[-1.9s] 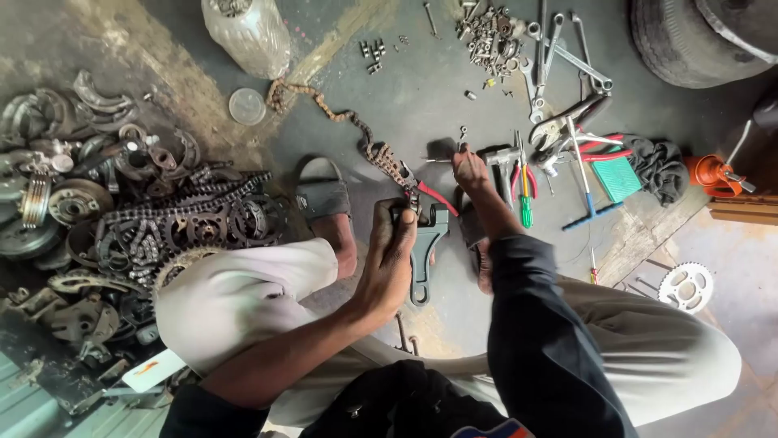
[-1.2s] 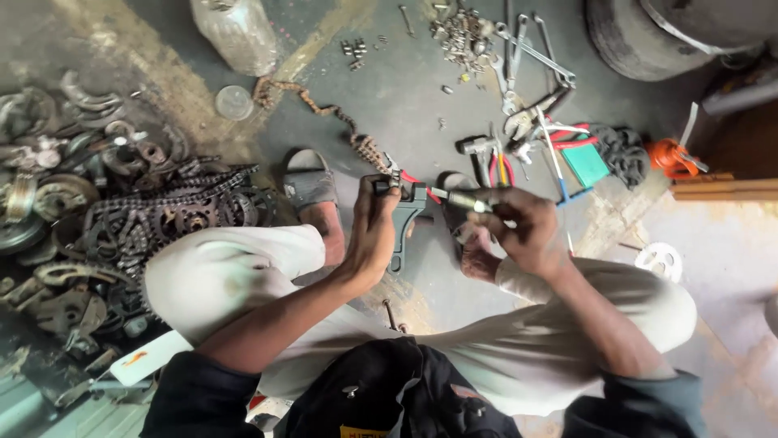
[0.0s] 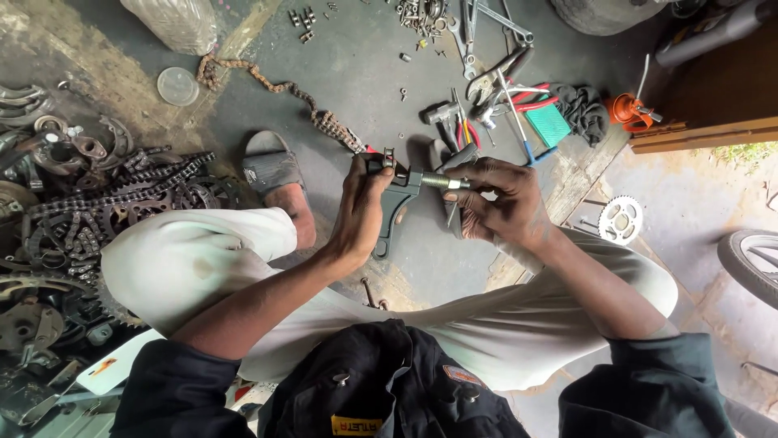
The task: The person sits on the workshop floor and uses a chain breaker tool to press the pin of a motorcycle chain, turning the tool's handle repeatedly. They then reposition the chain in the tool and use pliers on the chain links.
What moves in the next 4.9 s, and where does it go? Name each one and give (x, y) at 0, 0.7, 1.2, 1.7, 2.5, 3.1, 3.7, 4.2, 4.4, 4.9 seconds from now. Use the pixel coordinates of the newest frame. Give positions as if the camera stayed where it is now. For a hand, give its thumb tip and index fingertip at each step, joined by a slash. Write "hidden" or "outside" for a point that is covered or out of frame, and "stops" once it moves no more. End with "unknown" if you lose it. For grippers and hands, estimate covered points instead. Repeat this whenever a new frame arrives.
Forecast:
dark green chain breaker body: (393, 201) (384, 201) (382, 207) (390, 213) (389, 213) (388, 208) (384, 82) (373, 79) (380, 91) (365, 90)
silver T-handle screw of chain breaker: (445, 183) (435, 185) (430, 186) (434, 197) (434, 199) (437, 189) (439, 65) (428, 61) (434, 67) (421, 68)
short piece of motorcycle chain: (389, 159) (373, 165) (370, 176) (382, 182) (381, 183) (378, 176) (373, 36) (361, 36) (370, 51) (353, 50)
left hand: (386, 172)/(389, 174) (369, 178)/(373, 184) (368, 188)/(371, 189) (377, 199)/(381, 193) (376, 198)/(379, 198) (375, 189)/(375, 194) (368, 51)/(368, 50) (362, 56)/(364, 53) (365, 62)/(369, 59) (347, 66)/(352, 65)
right hand: (453, 195)/(449, 170) (452, 226)/(444, 175) (455, 204)/(432, 175) (445, 205)/(437, 180) (449, 213)/(442, 196) (450, 218)/(447, 174) (448, 50)/(448, 35) (446, 75)/(439, 54) (446, 70)/(437, 71) (436, 103)/(436, 53)

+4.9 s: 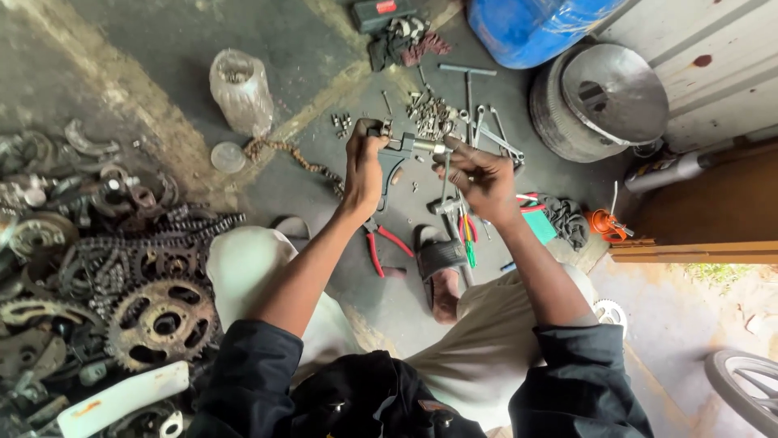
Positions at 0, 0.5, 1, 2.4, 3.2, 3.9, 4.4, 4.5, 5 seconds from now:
dark green chain breaker body: (390, 158) (396, 169) (397, 175) (404, 192) (390, 189) (392, 193) (388, 184) (386, 181) (401, 194)
silver T-handle screw of chain breaker: (435, 147) (438, 164) (442, 173) (448, 184) (434, 178) (439, 189) (435, 180) (433, 174) (444, 192)
short piece of motorcycle chain: (385, 129) (391, 141) (393, 145) (401, 170) (386, 176) (389, 174) (384, 165) (382, 164) (399, 177)
left hand: (380, 139)/(383, 139) (389, 150)/(391, 147) (388, 153)/(391, 150) (425, 199)/(405, 163) (410, 200)/(375, 165) (422, 196)/(397, 176) (420, 188)/(395, 169) (417, 184)/(390, 164) (434, 202)/(404, 173)
right hand: (444, 173)/(447, 138) (445, 151)/(444, 161) (444, 193)/(450, 155) (458, 167)/(452, 171) (437, 162)/(436, 182) (464, 184)/(466, 136) (434, 224)/(434, 208) (436, 239)/(426, 221) (473, 168)/(457, 152)

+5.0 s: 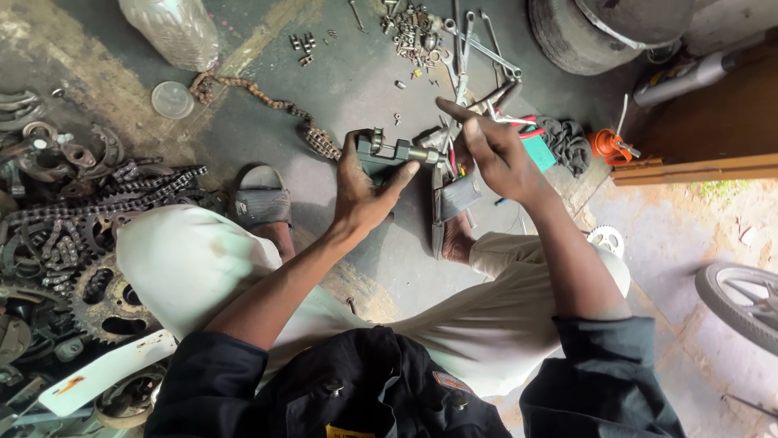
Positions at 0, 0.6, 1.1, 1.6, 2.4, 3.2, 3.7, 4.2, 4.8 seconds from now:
dark green chain breaker body: (381, 161) (373, 157) (369, 154) (367, 152) (368, 151) (361, 143) (370, 150) stops
silver T-handle screw of chain breaker: (432, 157) (426, 150) (424, 147) (421, 143) (422, 143) (416, 131) (424, 142) (424, 151) (422, 141)
short piece of motorcycle chain: (377, 140) (369, 137) (364, 132) (362, 131) (364, 130) (356, 122) (365, 128) stops
left hand: (419, 168)/(383, 133) (408, 163)/(376, 141) (402, 160)/(375, 140) (401, 155)/(371, 137) (403, 155)/(369, 128) (401, 143)/(355, 118) (406, 159)/(374, 136) (407, 164)/(374, 138) (406, 154)/(370, 124)
right hand: (465, 128)/(444, 105) (449, 111)/(422, 96) (430, 173)/(428, 98) (428, 178)/(427, 108) (429, 173)/(424, 133) (431, 178)/(436, 117) (424, 183)/(437, 116) (418, 193)/(432, 127) (444, 123)/(431, 136)

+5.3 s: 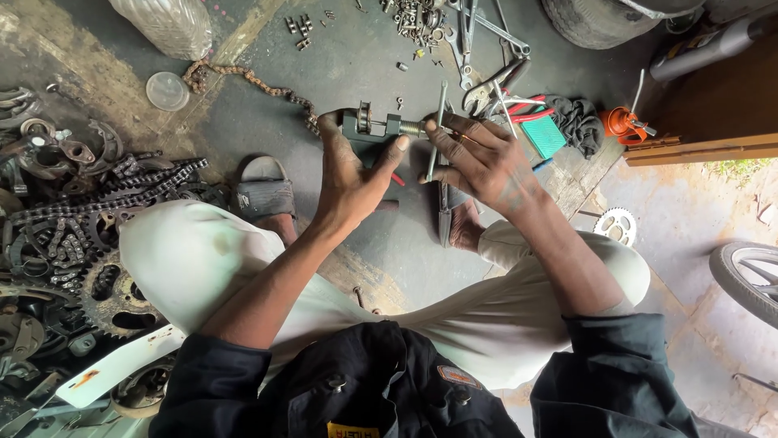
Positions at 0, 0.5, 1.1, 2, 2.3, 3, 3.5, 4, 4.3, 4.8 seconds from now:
silver T-handle screw of chain breaker: (424, 128) (431, 141) (436, 131) (439, 137) (435, 130) stops
left hand: (402, 147)/(355, 114) (405, 146)/(375, 107) (396, 143)/(362, 126) stops
right hand: (432, 179)/(432, 119) (430, 181)/(437, 118) (441, 169)/(445, 107) (444, 169)/(452, 105) (440, 164)/(448, 110) (435, 167)/(458, 129) (455, 137)/(453, 123) (453, 138)/(450, 124) (431, 194)/(449, 120) (433, 183)/(450, 114)

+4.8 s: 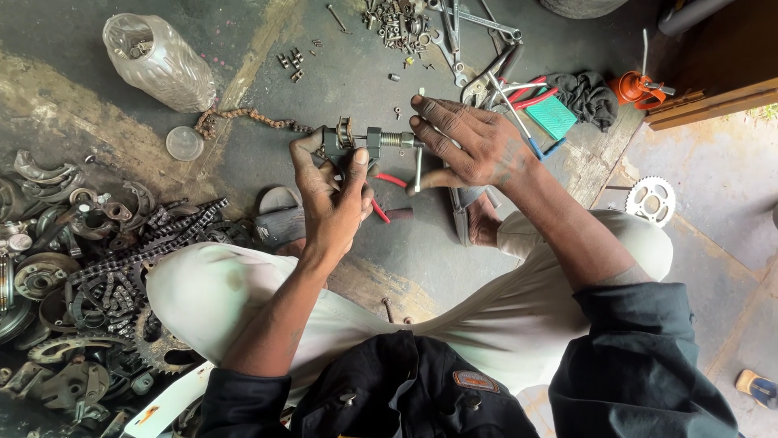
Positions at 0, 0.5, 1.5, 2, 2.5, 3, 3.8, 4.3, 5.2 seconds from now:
silver T-handle screw of chain breaker: (407, 140) (409, 139) (409, 138) (407, 137) (421, 151) (410, 148) (404, 139) (407, 152) (399, 140)
left hand: (366, 156)/(337, 144) (367, 156)/(337, 140) (376, 153)/(342, 139) (374, 152)/(339, 136) (382, 163)/(349, 147) (373, 167)/(333, 145) (371, 155)/(335, 142) (375, 170)/(337, 152) (374, 156)/(336, 140)
right hand: (418, 189)/(418, 121) (417, 186)/(415, 121) (428, 117)/(429, 126) (422, 183)/(415, 116) (421, 178)/(425, 112) (420, 151)/(417, 156) (420, 195)/(410, 121) (404, 197)/(411, 126) (412, 186)/(410, 108)

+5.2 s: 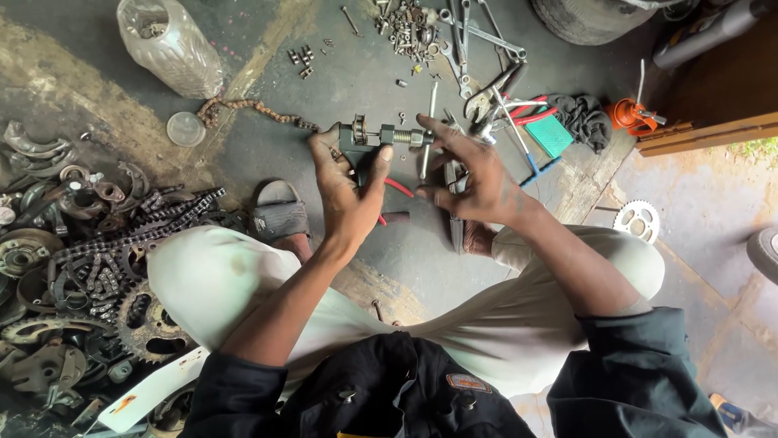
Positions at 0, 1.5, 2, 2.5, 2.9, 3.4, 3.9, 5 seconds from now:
dark green chain breaker body: (363, 148) (378, 153) (369, 148) (374, 157) (372, 160) (375, 156) (381, 160) (368, 156)
silver T-handle screw of chain breaker: (416, 139) (430, 145) (422, 137) (428, 150) (427, 152) (426, 144) (431, 147) (421, 154)
short piece of motorcycle chain: (359, 129) (379, 129) (364, 127) (370, 134) (370, 136) (372, 133) (381, 137) (367, 137)
left hand: (388, 153)/(350, 134) (400, 158)/(359, 128) (393, 153)/(355, 131) (400, 164)/(360, 140) (398, 169)/(354, 137) (399, 162)/(357, 134) (403, 166)/(360, 135) (393, 163)/(357, 142)
right hand: (424, 185)/(430, 108) (453, 111)/(426, 140) (431, 191)/(426, 128) (418, 189)/(438, 121) (440, 176)/(448, 158) (452, 141)/(426, 165) (465, 136)/(440, 158) (427, 181)/(421, 128)

